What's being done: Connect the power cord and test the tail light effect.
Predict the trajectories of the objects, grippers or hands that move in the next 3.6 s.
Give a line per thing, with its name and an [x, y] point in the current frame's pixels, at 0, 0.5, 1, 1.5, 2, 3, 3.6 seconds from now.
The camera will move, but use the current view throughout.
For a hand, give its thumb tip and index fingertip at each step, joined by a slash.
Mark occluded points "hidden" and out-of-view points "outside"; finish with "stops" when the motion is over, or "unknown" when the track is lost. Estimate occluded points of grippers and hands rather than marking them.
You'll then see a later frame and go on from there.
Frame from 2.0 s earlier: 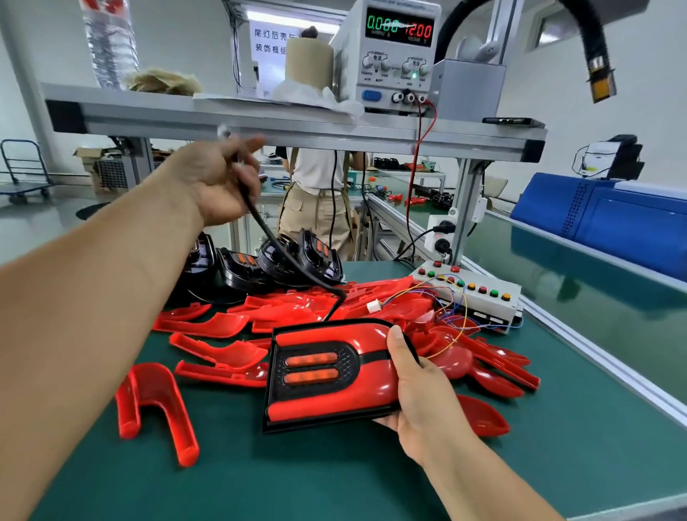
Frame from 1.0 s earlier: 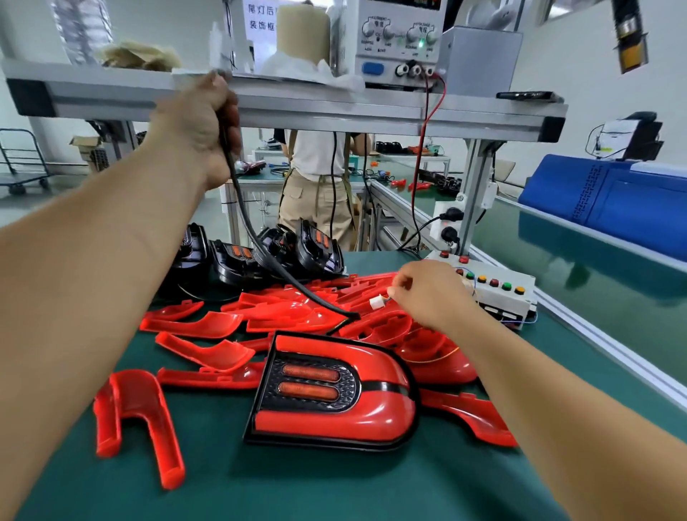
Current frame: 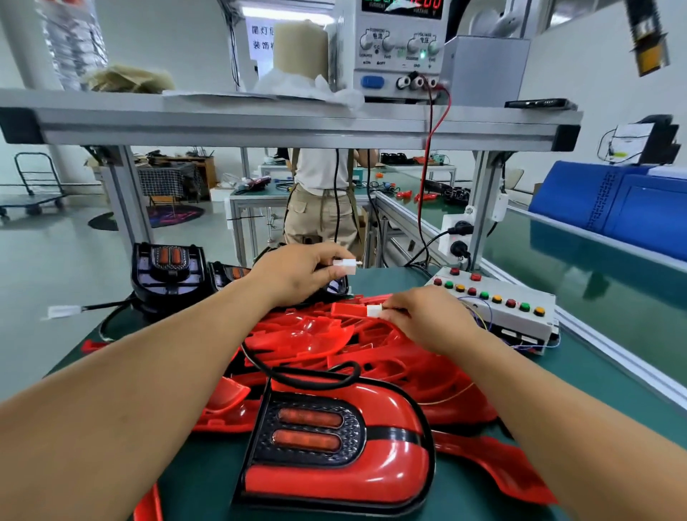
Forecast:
white test connector with colored wires: [375, 310] [378, 284] [376, 285] [380, 284] [379, 283] [391, 319] [391, 319]
left hand: [347, 265]/[352, 258] [352, 287]/[359, 281] [357, 286]/[374, 264] [369, 286]/[378, 270] [368, 284]/[383, 268] [254, 356]/[275, 334] [281, 356]/[291, 366]
right hand: [377, 307]/[380, 308] [385, 283]/[387, 288] [384, 288]/[388, 293] [392, 286]/[402, 293] [389, 280]/[399, 292] [399, 292]/[427, 288] [401, 291]/[428, 287]

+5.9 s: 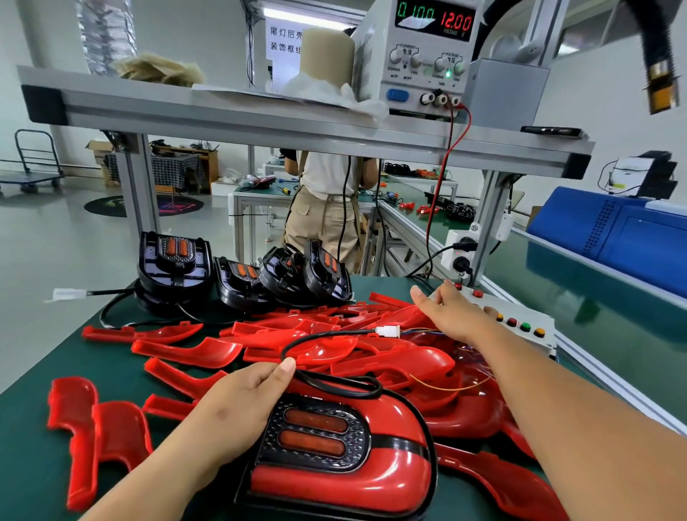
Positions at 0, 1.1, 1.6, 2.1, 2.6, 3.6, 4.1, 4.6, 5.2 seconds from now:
left hand: [291, 356]/[296, 388] [285, 352]/[299, 366] [291, 356]/[308, 381] [297, 368]/[313, 379] [298, 364]/[311, 380] [297, 367]/[307, 381] [297, 366]/[309, 382] [298, 368]/[309, 387] [299, 365]/[311, 382]
right hand: [412, 287]/[435, 311] [473, 303]/[496, 335] [478, 315]/[507, 335] [473, 320]/[508, 327] [470, 319]/[507, 320] [445, 318]/[464, 298] [442, 319]/[460, 300] stops

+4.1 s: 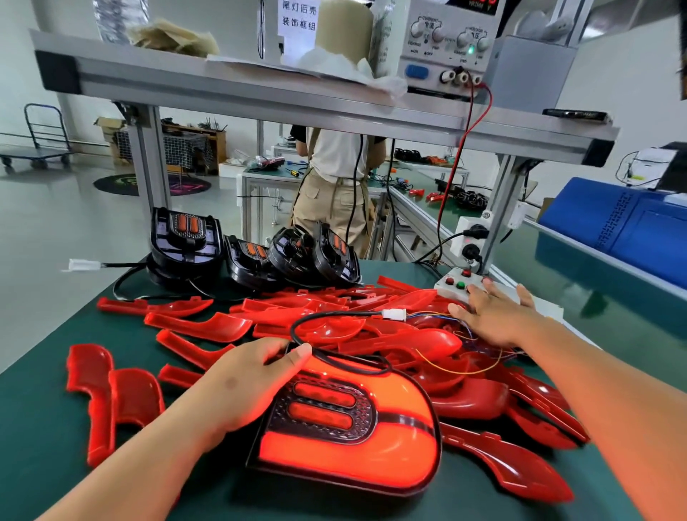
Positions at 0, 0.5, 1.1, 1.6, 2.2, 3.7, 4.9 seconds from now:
left hand: [308, 342]/[318, 359] [309, 343]/[318, 363] [310, 341]/[320, 358] [308, 342]/[315, 356] [307, 341]/[306, 366] [260, 320]/[263, 335] [318, 266]/[321, 281]
right hand: [450, 305]/[469, 286] [450, 304]/[470, 286] [450, 302]/[467, 289] [437, 296]/[451, 291] [426, 297]/[447, 280] [398, 311]/[405, 307] [401, 312]/[407, 310]

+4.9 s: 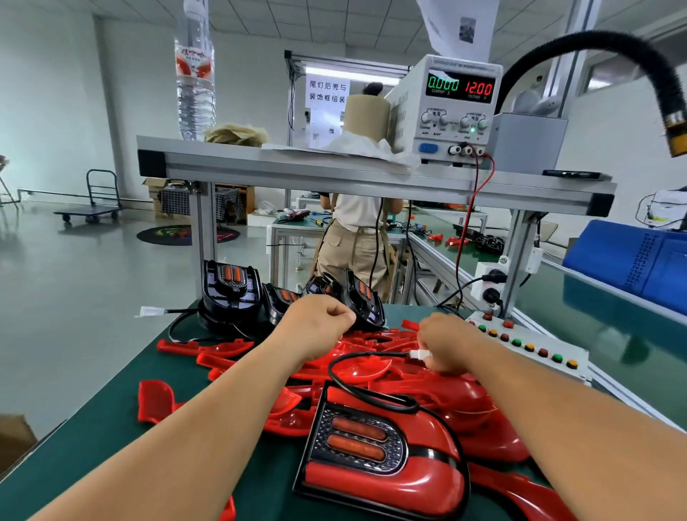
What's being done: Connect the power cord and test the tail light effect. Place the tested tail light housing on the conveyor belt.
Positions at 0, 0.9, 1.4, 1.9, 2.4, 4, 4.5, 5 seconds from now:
red and black tail light with cord: [381, 451] [381, 451] [381, 451] [380, 455] [387, 437] [418, 302] [430, 339] [546, 342]
white test connector with colored wires: [424, 354] [441, 325] [460, 365] [460, 365] hidden hidden hidden hidden
left hand: [350, 311]/[352, 324] [435, 328]/[420, 312] [287, 178]/[278, 164] [238, 246]/[233, 228] [421, 403]/[407, 364] [403, 362]/[415, 361] unknown
right hand: [426, 355]/[431, 353] [442, 333]/[439, 313] [413, 372]/[423, 398] [387, 421]/[380, 414] [390, 399]/[381, 355] [455, 291]/[430, 301] [461, 324]/[444, 328] [583, 339]/[593, 336]

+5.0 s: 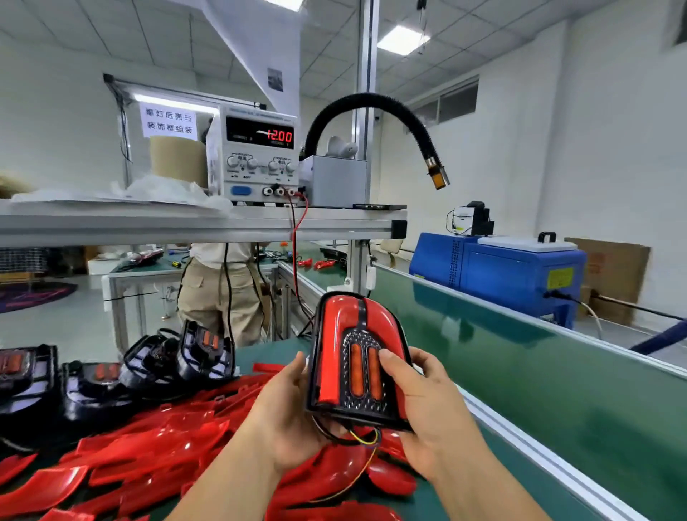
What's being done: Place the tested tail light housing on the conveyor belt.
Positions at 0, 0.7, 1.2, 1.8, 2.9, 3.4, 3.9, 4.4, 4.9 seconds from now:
red and black tail light with cord: [361, 360] [454, 318] [444, 317] [414, 323] [221, 421] [220, 418] [252, 400] [278, 378] [342, 341]
left hand: [316, 354]/[355, 362] [435, 305]/[451, 304] [424, 311]/[440, 312] [387, 276]/[398, 309] [182, 335]/[199, 364] [164, 325]/[194, 343] [196, 368]/[204, 405] [218, 361]/[239, 353] [300, 336]/[311, 321]
right hand: [372, 356]/[384, 349] [473, 293]/[480, 297] [466, 295]/[473, 297] [437, 294]/[443, 288] [213, 425]/[240, 372] [221, 413]/[246, 372] [256, 398]/[279, 368] [286, 365]/[309, 343] [365, 319]/[380, 312]

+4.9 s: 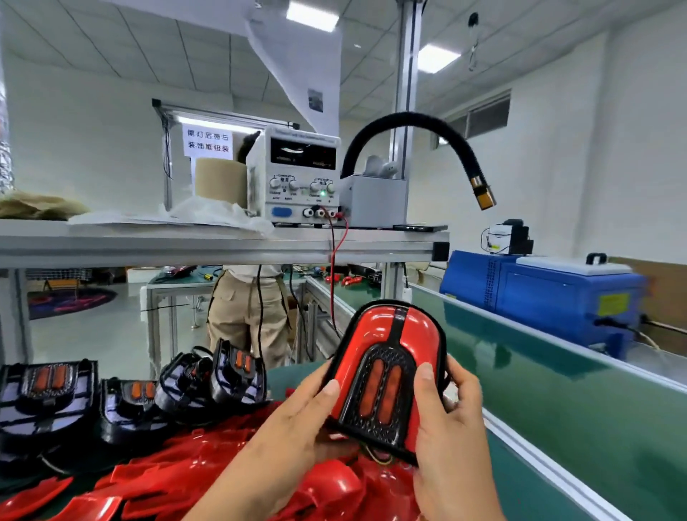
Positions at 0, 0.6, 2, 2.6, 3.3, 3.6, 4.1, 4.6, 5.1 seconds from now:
red and black tail light with cord: [386, 378] [531, 349] [298, 451] [320, 458] [358, 407] [379, 371] [488, 339] [513, 333] [503, 318]
left hand: [349, 378]/[357, 358] [497, 341]/[515, 351] [312, 384]/[301, 394] [340, 396]/[312, 381] [324, 396]/[339, 394] [339, 378]/[356, 358] [457, 324]/[467, 330] [490, 327]/[497, 335] [480, 332]/[481, 316]
right hand: [419, 360]/[435, 352] [565, 342]/[560, 333] [330, 416]/[331, 394] [348, 408]/[337, 389] [399, 358]/[397, 357] [418, 337]/[418, 342] [522, 334]/[510, 329] [536, 321]/[534, 323] [529, 311]/[522, 294]

